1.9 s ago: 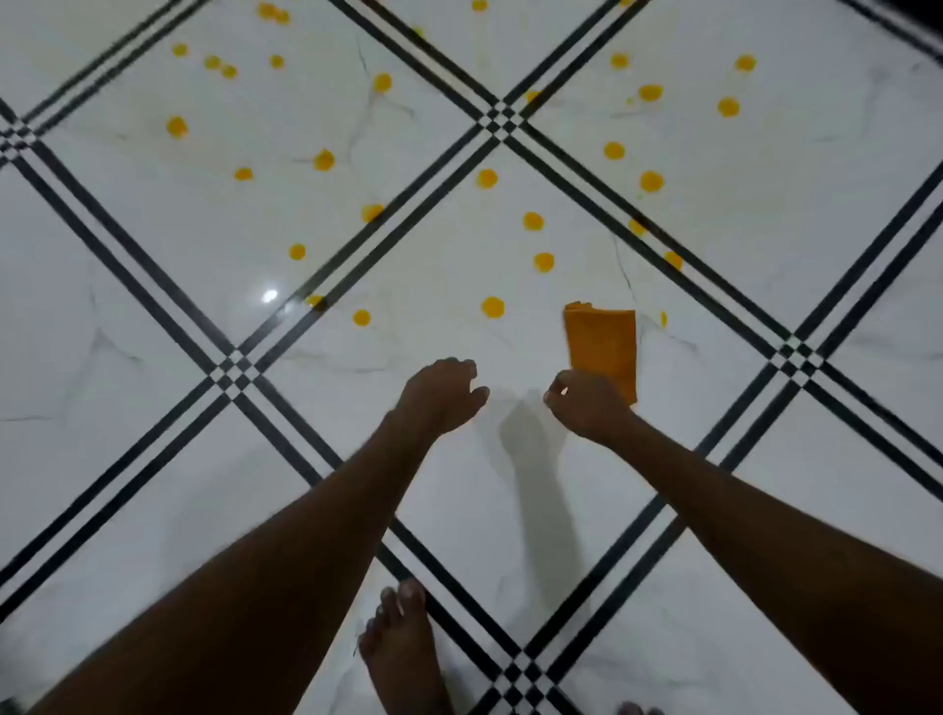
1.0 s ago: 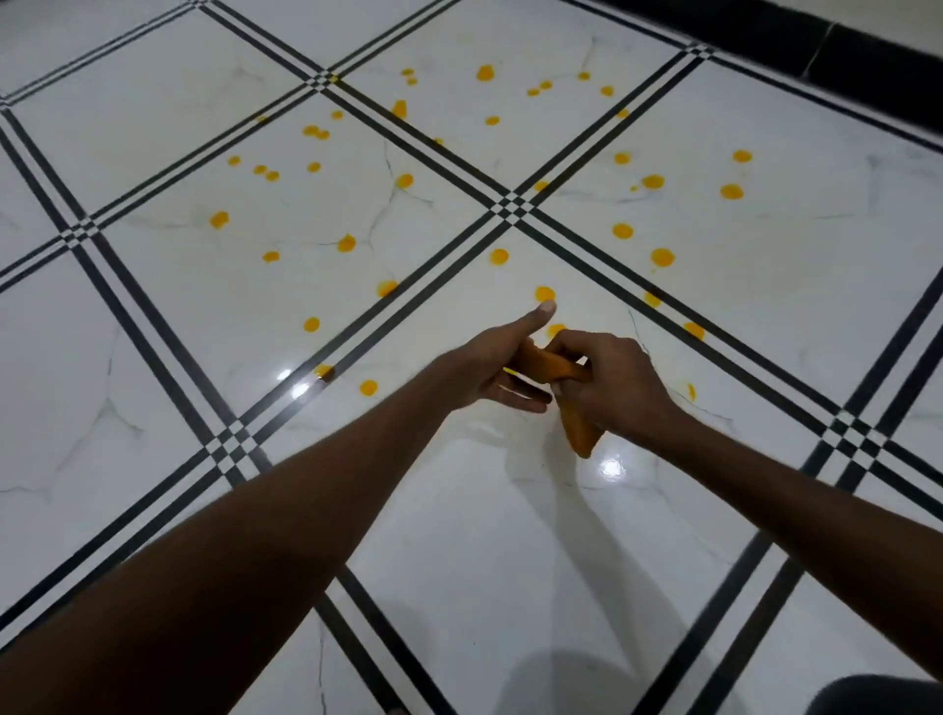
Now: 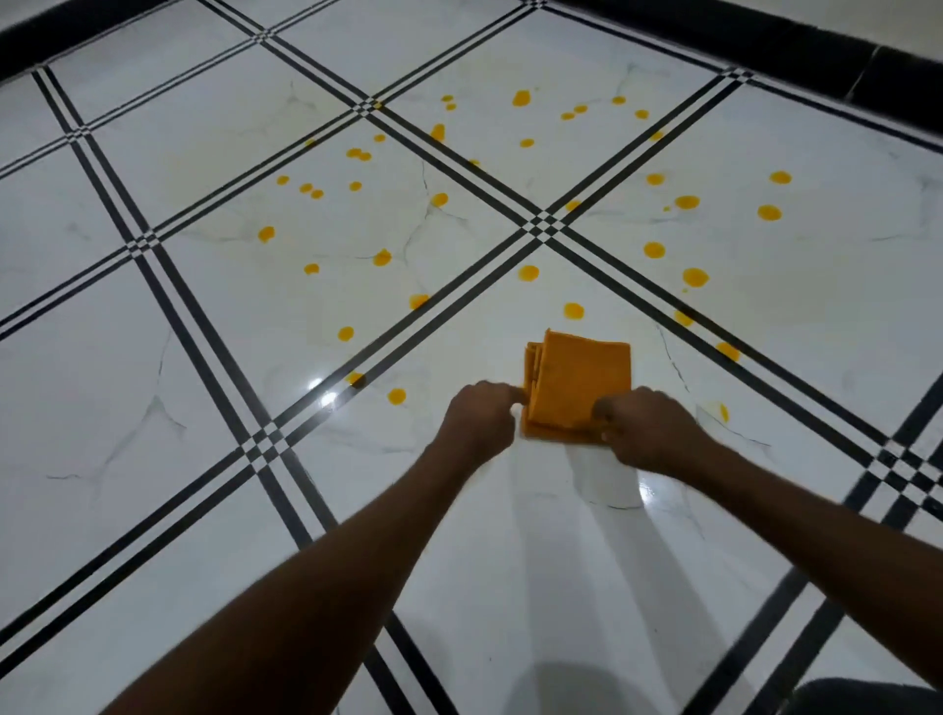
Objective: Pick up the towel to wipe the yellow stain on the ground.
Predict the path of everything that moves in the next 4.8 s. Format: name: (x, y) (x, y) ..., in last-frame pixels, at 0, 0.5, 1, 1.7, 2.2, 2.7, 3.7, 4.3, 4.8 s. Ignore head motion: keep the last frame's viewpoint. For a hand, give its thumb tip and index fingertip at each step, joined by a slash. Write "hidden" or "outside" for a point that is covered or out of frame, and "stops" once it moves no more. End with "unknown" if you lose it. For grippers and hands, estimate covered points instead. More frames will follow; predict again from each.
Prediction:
orange towel: (579, 385) (573, 402) (562, 390) (694, 387) (667, 409) (688, 423) (651, 271) (614, 275) (542, 277)
left hand: (503, 411)/(523, 396) (488, 439)/(465, 374) (497, 443)/(466, 373) (549, 430)/(524, 363) (590, 430)/(565, 364) (569, 420)/(549, 358) (560, 330)/(554, 285) (528, 322)/(497, 280) (502, 324)/(481, 276)
right hand: (606, 425)/(600, 419) (532, 427)/(551, 380) (523, 412)/(530, 364) (642, 398)/(673, 358) (619, 426)/(635, 377) (638, 445)/(653, 395) (619, 288)/(639, 259) (577, 293)/(603, 263) (516, 302)/(526, 264)

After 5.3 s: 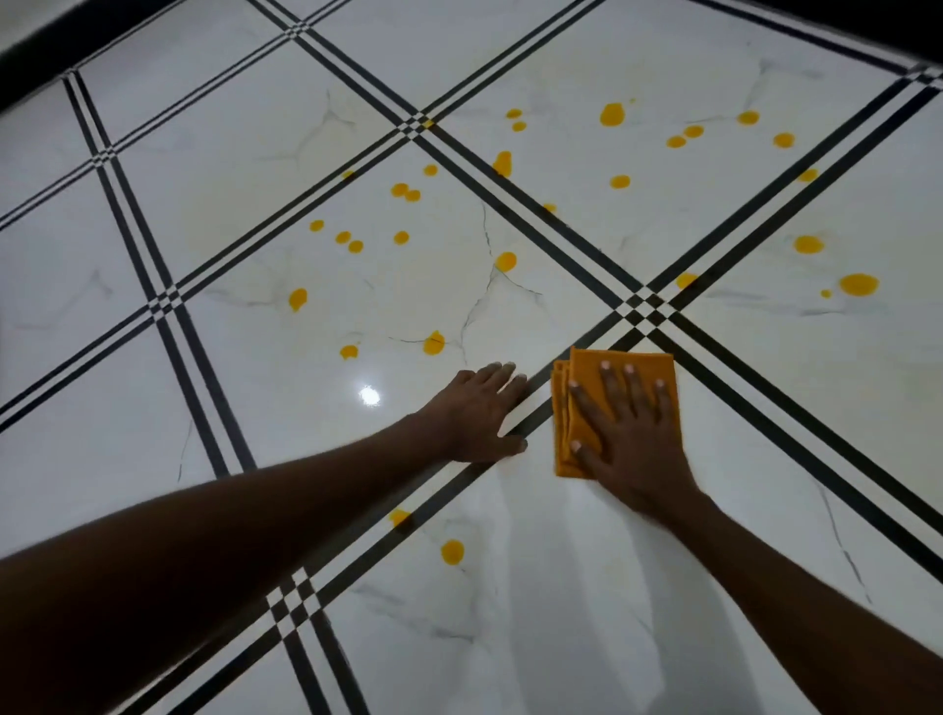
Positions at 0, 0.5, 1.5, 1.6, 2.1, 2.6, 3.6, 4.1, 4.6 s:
orange towel: (616, 414) (563, 405) (450, 446) (418, 518) (427, 475) (431, 475) (414, 497) (427, 455) (448, 383)
left hand: (524, 436)/(521, 369) (440, 420)/(448, 380) (333, 439)/(315, 395) (341, 447)/(321, 403) (356, 456)/(326, 409) (335, 439)/(313, 408) (345, 445)/(325, 411) (339, 432)/(317, 397) (345, 417)/(327, 385)
right hand: (578, 437)/(588, 382) (535, 435)/(532, 381) (419, 474)/(422, 423) (385, 552)/(385, 492) (396, 489)/(401, 445) (437, 441)/(451, 405) (432, 506)/(464, 482) (441, 406)/(452, 396) (426, 426)/(444, 418)

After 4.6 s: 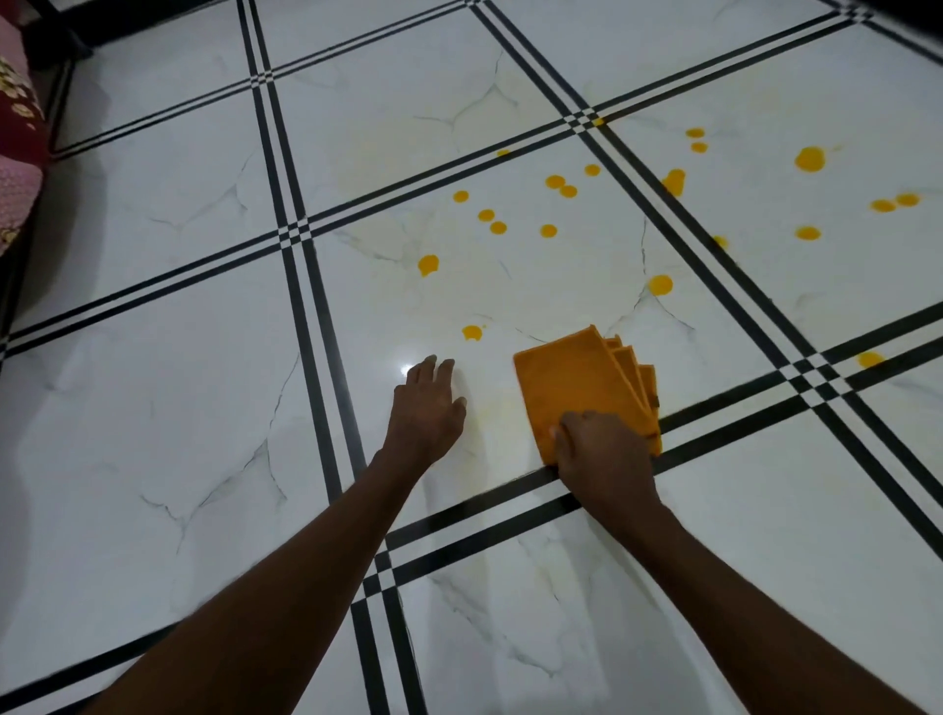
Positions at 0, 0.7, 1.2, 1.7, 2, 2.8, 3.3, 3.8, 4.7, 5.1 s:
orange towel: (585, 397) (515, 373) (503, 323) (593, 312) (652, 351) (822, 400) (909, 414) outside outside outside
left hand: (459, 398)/(446, 360) (447, 394)/(408, 347) (452, 389)/(422, 342) (511, 369)/(487, 321) (580, 367)/(558, 313) (709, 387)/(696, 321) (814, 404)/(792, 338) (888, 438)/(883, 360) outside outside
right hand: (552, 434)/(568, 431) (475, 390)/(485, 337) (471, 339)/(465, 301) (563, 320)/(557, 282) (610, 351)/(625, 306) (772, 375)/(816, 339) (850, 398)/(875, 353) outside outside outside

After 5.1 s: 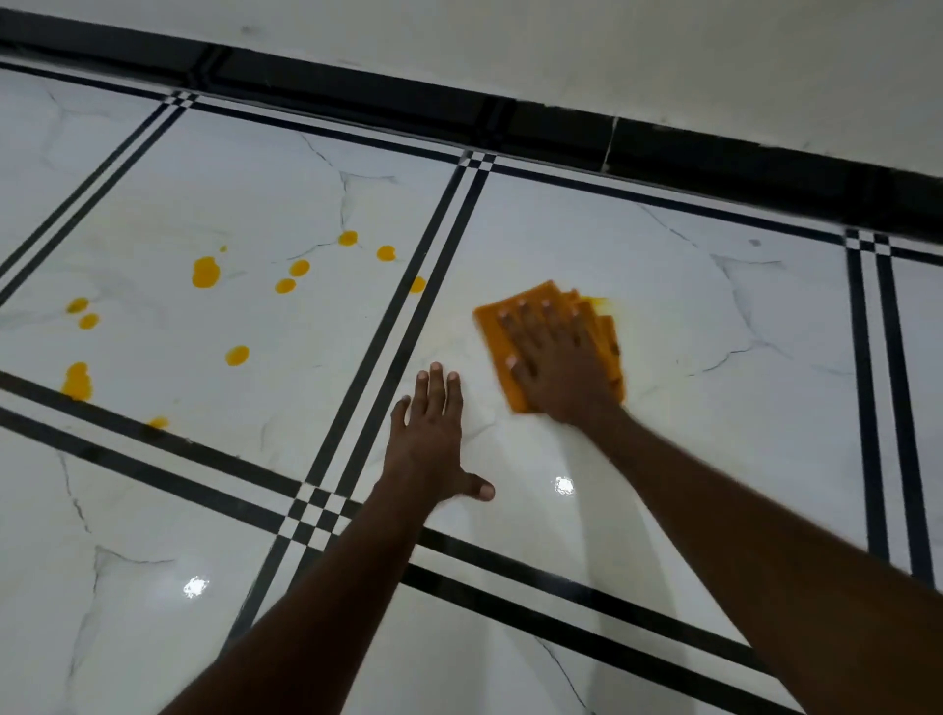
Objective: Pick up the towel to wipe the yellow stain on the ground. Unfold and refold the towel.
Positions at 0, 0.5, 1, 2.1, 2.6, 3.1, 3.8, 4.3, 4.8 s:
orange towel: (548, 348) (615, 351) (627, 433) (248, 643) outside outside outside outside outside
left hand: (494, 487)/(452, 370) (494, 482)/(450, 369) (465, 498)/(432, 420) (242, 653)/(229, 566) outside unknown
right hand: (517, 355)/(519, 310) (574, 351)/(590, 311) (578, 425)/(617, 382) (236, 561)/(272, 566) (180, 615)/(230, 550) outside unknown

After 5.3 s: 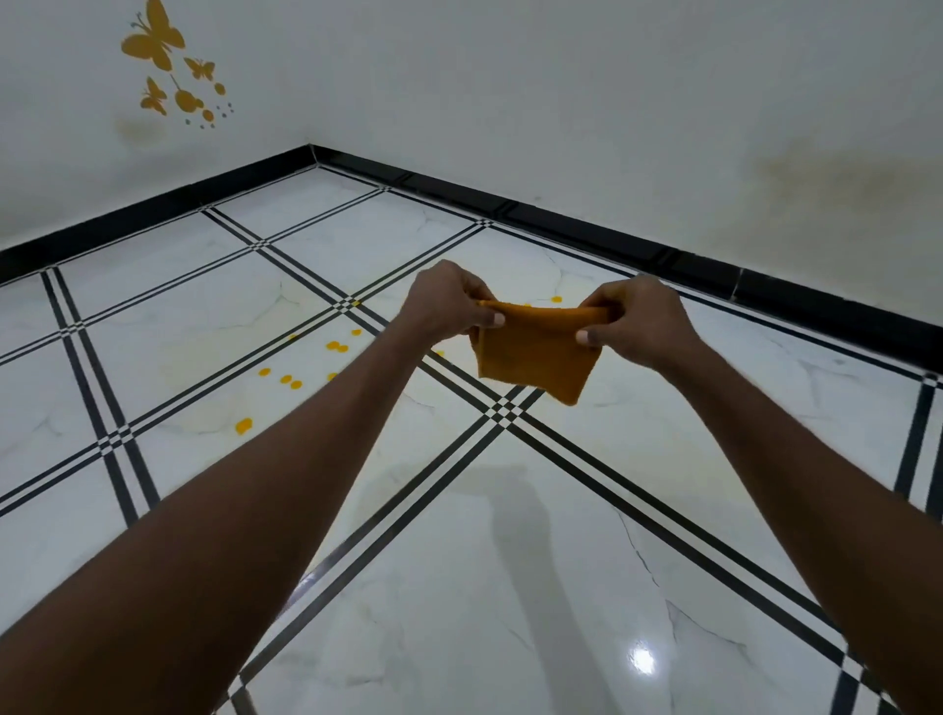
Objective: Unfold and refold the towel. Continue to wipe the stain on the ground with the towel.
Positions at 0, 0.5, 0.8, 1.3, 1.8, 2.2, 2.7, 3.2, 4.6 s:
orange towel: (538, 348) (464, 166) (353, 79) outside outside (154, 11) (232, 213) (275, 385) (263, 405)
left hand: (503, 320)/(491, 308) (397, 88)/(404, 123) (288, 30)/(296, 61) outside outside (62, 24)/(72, 39) (165, 197)/(171, 219) (222, 348)/(229, 346) (237, 361)/(252, 339)
right hand: (576, 338)/(580, 314) (540, 54)/(488, 108) outside/(386, 62) outside outside outside/(196, 25) (228, 195)/(250, 218) (232, 400)/(253, 412) (248, 403)/(282, 382)

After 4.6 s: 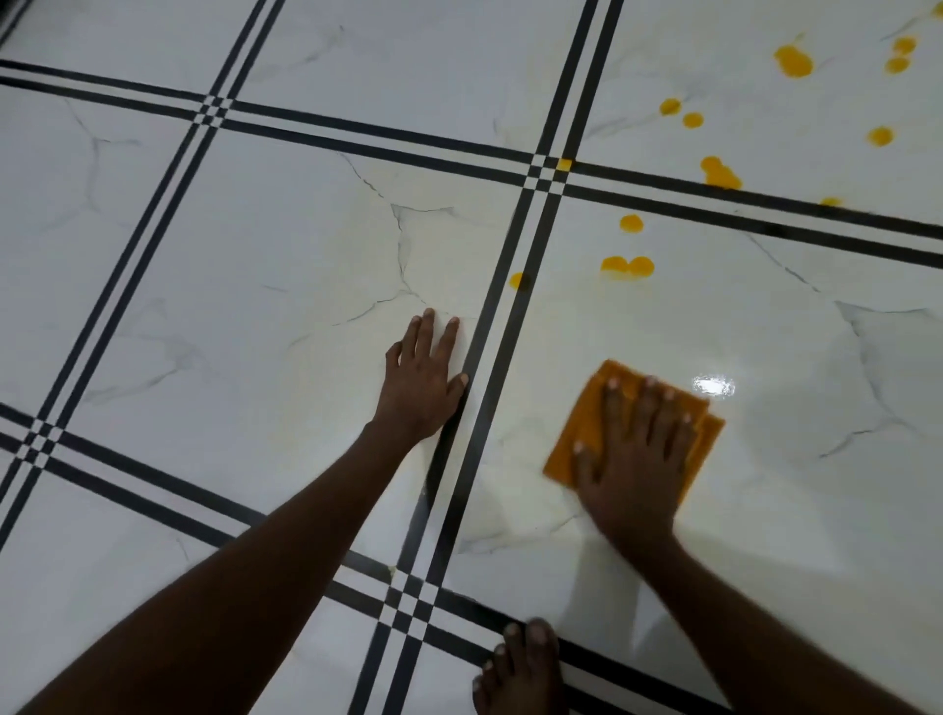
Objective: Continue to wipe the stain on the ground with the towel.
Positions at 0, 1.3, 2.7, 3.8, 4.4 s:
orange towel: (634, 438) (690, 332) (550, 251) (639, 194) (651, 138)
left hand: (461, 371)/(448, 319) (468, 316)/(435, 264) (468, 267)/(458, 225) (550, 180)/(536, 130) (564, 160)/(552, 113)
right hand: (581, 440)/(624, 381) (640, 325)/(696, 280) (508, 279)/(537, 230) (589, 213)/(617, 160) (614, 157)/(619, 117)

